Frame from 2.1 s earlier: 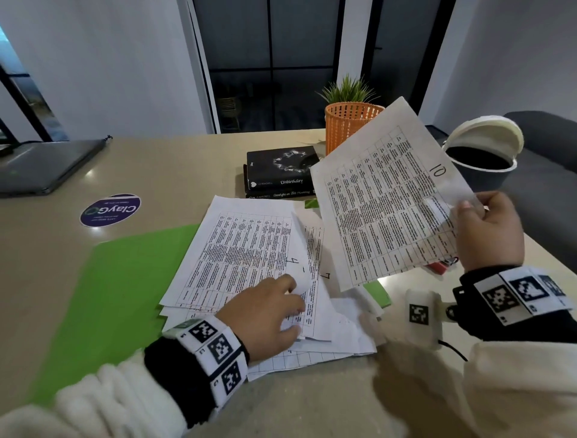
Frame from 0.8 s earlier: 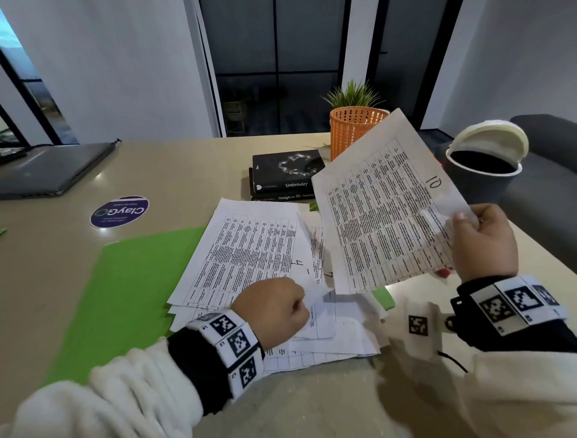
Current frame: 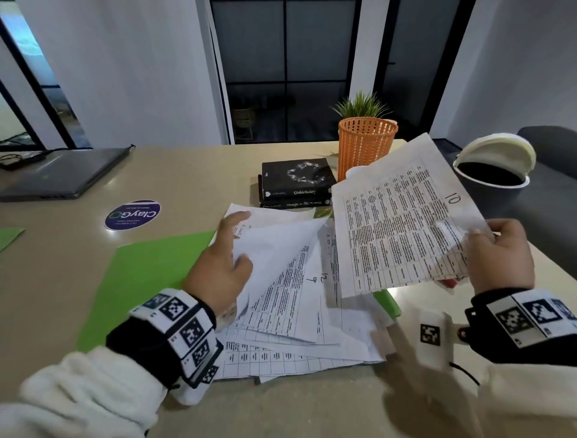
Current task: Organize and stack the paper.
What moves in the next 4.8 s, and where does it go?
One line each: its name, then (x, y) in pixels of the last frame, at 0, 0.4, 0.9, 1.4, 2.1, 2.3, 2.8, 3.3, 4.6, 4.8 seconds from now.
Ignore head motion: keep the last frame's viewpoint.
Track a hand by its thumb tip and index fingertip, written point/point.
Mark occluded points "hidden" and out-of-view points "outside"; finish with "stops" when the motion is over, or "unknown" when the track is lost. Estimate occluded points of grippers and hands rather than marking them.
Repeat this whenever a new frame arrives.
printed sheet numbered 10: (404, 223) (405, 228) (400, 229) (406, 221) (409, 222) (405, 226) (343, 258) (291, 281) hidden hidden
left hand: (245, 253)/(256, 217) (298, 308)/(301, 300) (300, 341)/(307, 312) (272, 259)/(264, 267) (255, 266)/(280, 253) (237, 254)/(260, 236) (239, 254)/(265, 233) (252, 258)/(275, 237) (280, 290)/(298, 251) (287, 297)/(305, 265)
right hand: (486, 232)/(479, 222) (485, 237)/(479, 227) (477, 236)/(471, 228) (484, 231)/(478, 224) (492, 236)/(484, 226) (490, 240)/(484, 230) (412, 254)/(407, 247) (334, 288)/(341, 295) (328, 318)/(336, 303) (319, 317)/(334, 294)

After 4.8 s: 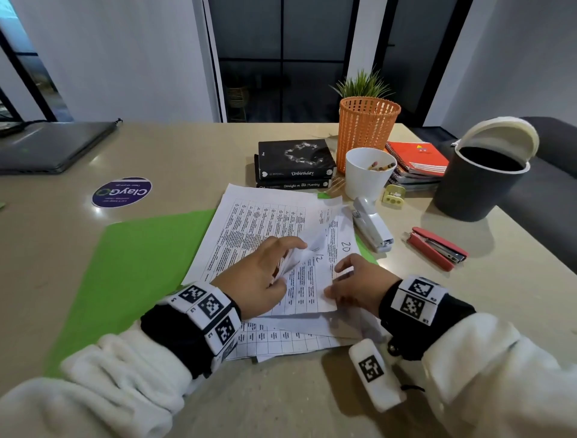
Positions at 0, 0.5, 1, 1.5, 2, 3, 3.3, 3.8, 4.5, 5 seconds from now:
printed sheet numbered 20: (341, 239) (341, 239) (341, 239) (341, 239) (341, 239) (315, 275) (315, 271) (326, 253) (444, 199) (444, 196)
stack of printed papers: (268, 260) (273, 261) (265, 253) (263, 252) (261, 253) (261, 254) (260, 253) (261, 255) (279, 254) (281, 253)
left hand: (286, 277)/(305, 245) (313, 305)/(309, 229) (284, 269)/(278, 275) (283, 272)/(278, 277) (285, 271)/(280, 275) (285, 272)/(282, 274) (286, 273)/(282, 278) (285, 262)/(322, 225) (337, 352)/(318, 287) (325, 321)/(318, 298)
right hand: (318, 298)/(333, 275) (325, 259)/(328, 233) (357, 279)/(356, 267) (354, 288)/(358, 287) (354, 287)/(361, 274) (350, 286)/(359, 279) (342, 284)/(352, 277) (362, 237)/(354, 237) (525, 236)/(504, 239) (519, 231)/(499, 235)

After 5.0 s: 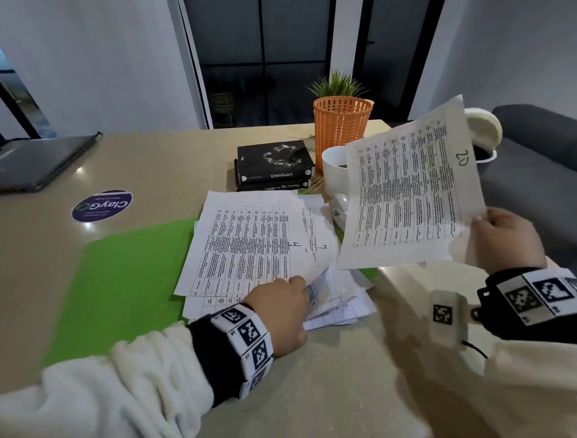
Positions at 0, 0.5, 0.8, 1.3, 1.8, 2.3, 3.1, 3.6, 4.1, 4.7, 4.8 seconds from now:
printed sheet numbered 20: (408, 190) (403, 195) (402, 197) (408, 194) (401, 195) (400, 201) (326, 265) (309, 291) (302, 348) stops
stack of printed papers: (258, 256) (255, 257) (256, 256) (255, 254) (254, 253) (249, 242) (238, 209) (253, 245) (268, 264) (271, 258) (269, 256)
left hand: (304, 318)/(297, 297) (319, 321)/(298, 298) (299, 312)/(296, 300) (292, 287)/(339, 268) (302, 332)/(305, 286) (272, 274)/(287, 232) (224, 233)/(233, 189) (277, 281)/(295, 244) (307, 294)/(318, 271) (259, 253)/(248, 188) (251, 247)/(241, 178)
right hand: (481, 218)/(464, 223) (479, 224)/(462, 228) (478, 229)/(461, 235) (481, 228)/(461, 231) (474, 228)/(458, 233) (474, 230)/(458, 230) (393, 253)/(384, 252) (353, 271)/(353, 277) (341, 260)/(349, 280) (345, 298)/(347, 252) (345, 298)/(347, 251)

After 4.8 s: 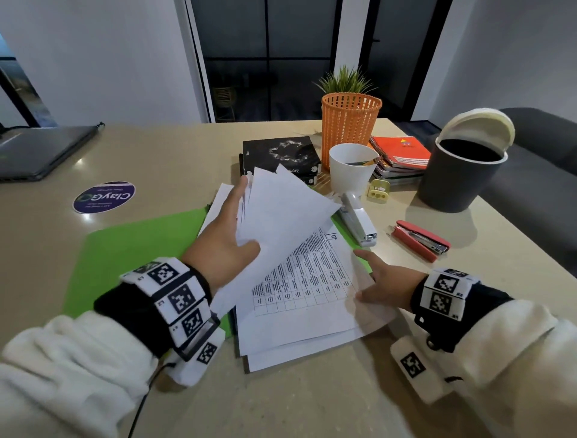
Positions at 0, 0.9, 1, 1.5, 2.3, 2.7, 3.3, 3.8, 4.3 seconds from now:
left hand: (260, 242)/(251, 172) (302, 311)/(307, 292) (301, 319)/(306, 289) (313, 340)/(313, 283) (323, 283)/(315, 270) (289, 265)/(285, 288) (284, 258)/(284, 269) (297, 257)/(304, 273) (299, 286)/(316, 252)
right hand: (352, 297)/(354, 250) (357, 249)/(340, 282) (355, 251)/(340, 281) (343, 258)/(341, 268) (304, 273)/(301, 270) (334, 276)/(346, 278) (340, 265)/(341, 268) (300, 263)/(314, 232) (292, 283)/(306, 230)

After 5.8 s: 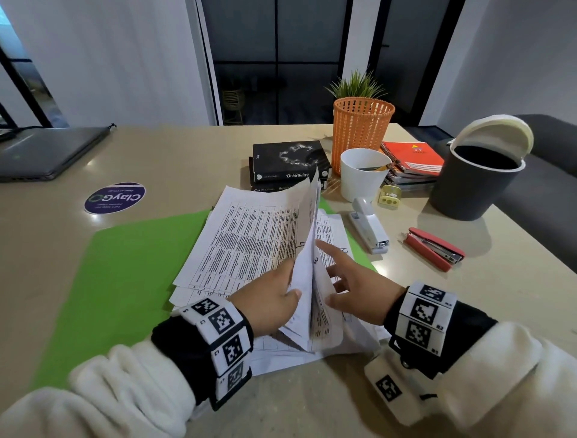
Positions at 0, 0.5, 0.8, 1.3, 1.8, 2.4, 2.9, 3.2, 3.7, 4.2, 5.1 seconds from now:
printed sheet numbered 3: (321, 289) (322, 280) (319, 273) (349, 246) (435, 150) (394, 193) (315, 245) (278, 254) (260, 268) (259, 268) (253, 260)
stack of printed papers: (266, 264) (267, 261) (266, 259) (262, 257) (280, 264) (253, 256) (253, 256) (253, 256) (253, 256) (283, 272) (291, 278)
left hand: (303, 286)/(304, 261) (298, 278)/(302, 264) (293, 275)/(300, 262) (292, 273)/(296, 261) (325, 307)/(315, 278) (297, 305)/(293, 272) (308, 268)/(304, 222) (303, 298)/(305, 240) (310, 341)/(313, 265) (293, 304)/(324, 246) (324, 277)/(319, 251)
right hand: (322, 297)/(311, 238) (338, 297)/(344, 274) (330, 280)/(330, 288) (388, 215)/(392, 230) (510, 167)/(501, 160) (462, 199)/(453, 196) (367, 237)/(363, 228) (333, 267)/(325, 253) (340, 264)/(340, 256) (353, 282)/(359, 289) (326, 247)/(318, 246)

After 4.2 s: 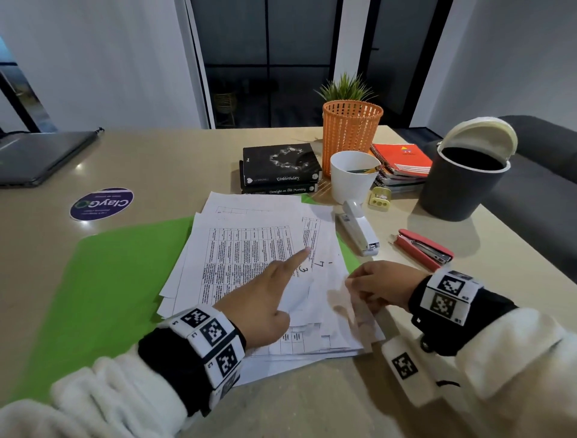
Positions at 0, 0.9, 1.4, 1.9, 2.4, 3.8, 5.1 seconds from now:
printed sheet numbered 3: (248, 274) (241, 266) (239, 259) stops
left hand: (283, 310)/(312, 250) (312, 282)/(308, 255) (273, 257)/(278, 252) (284, 264)/(286, 259) (325, 311)/(308, 287) (283, 278)/(288, 216) (293, 285)/(303, 225)
right hand: (344, 285)/(350, 293) (315, 251)/(307, 250) (358, 265)/(353, 256) (310, 259)/(309, 263) (294, 249)/(303, 266) (358, 290)/(363, 301) (328, 265)/(326, 269)

